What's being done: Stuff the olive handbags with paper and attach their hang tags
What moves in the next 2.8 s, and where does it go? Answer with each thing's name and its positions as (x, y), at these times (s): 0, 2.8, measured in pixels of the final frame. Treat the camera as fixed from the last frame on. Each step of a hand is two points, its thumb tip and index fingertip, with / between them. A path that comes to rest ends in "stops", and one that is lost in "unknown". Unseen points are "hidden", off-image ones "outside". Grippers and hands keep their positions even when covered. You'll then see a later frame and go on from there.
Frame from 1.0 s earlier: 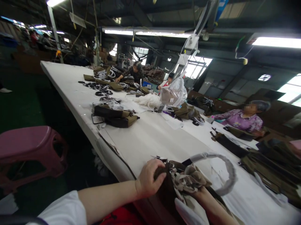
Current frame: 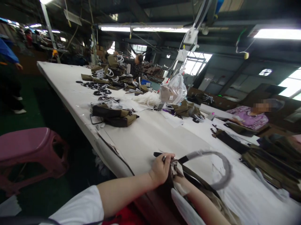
left hand: (169, 156)/(174, 158) (167, 191)/(164, 190)

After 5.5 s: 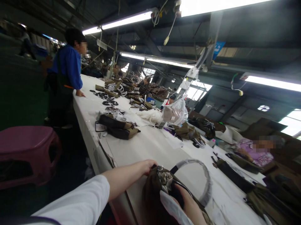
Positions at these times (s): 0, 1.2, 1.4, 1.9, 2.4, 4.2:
olive handbag with wrapped handles: (169, 199) (173, 221) (179, 217) (176, 211) (175, 212) (174, 214)
coiled black strap: hidden (183, 187) (186, 189) (175, 196) hidden hidden
left hand: (164, 164)/(161, 164) (172, 215)/(162, 197) (167, 203)/(162, 193) (161, 198)/(157, 190) (156, 199)/(162, 174) (161, 201)/(163, 185)
right hand: (173, 196)/(173, 186) (182, 188)/(184, 187) (183, 189)/(186, 189) (180, 200)/(176, 195) (169, 209)/(164, 197) (173, 198)/(167, 196)

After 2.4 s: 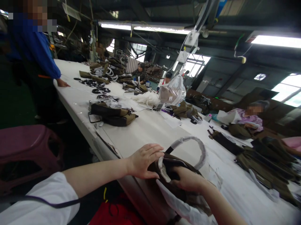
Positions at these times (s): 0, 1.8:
left hand: (159, 179)/(163, 156) (164, 177)/(165, 164)
right hand: (172, 183)/(167, 173) (176, 175)/(170, 174)

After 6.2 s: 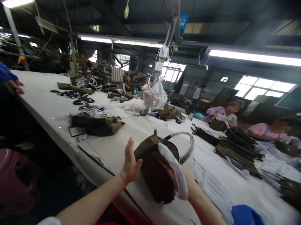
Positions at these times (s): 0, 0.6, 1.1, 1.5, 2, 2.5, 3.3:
olive handbag with wrapped handles: (158, 169) (156, 180) (156, 185) (141, 159) (136, 151) stops
beige stuffing paper sheet: hidden hidden hidden (189, 176) (189, 176) (178, 184) (182, 188)
left hand: (141, 160)/(133, 143) (142, 158)/(142, 154) (142, 173)/(144, 163) (129, 147)/(127, 148) (152, 186)/(153, 175) outside (167, 190)/(168, 191)
right hand: (163, 171)/(160, 171) (154, 181)/(149, 172) (153, 173)/(153, 182) (199, 179)/(191, 181) (202, 217)/outside outside (203, 223)/outside

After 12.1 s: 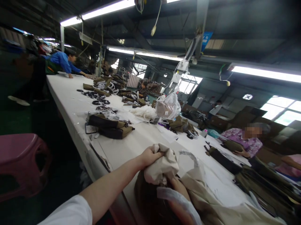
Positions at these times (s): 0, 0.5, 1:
beige stuffing paper sheet: (162, 166) (164, 172) (160, 175)
left hand: (163, 152)/(163, 152) (166, 157)/(166, 153) (156, 178)/(155, 176)

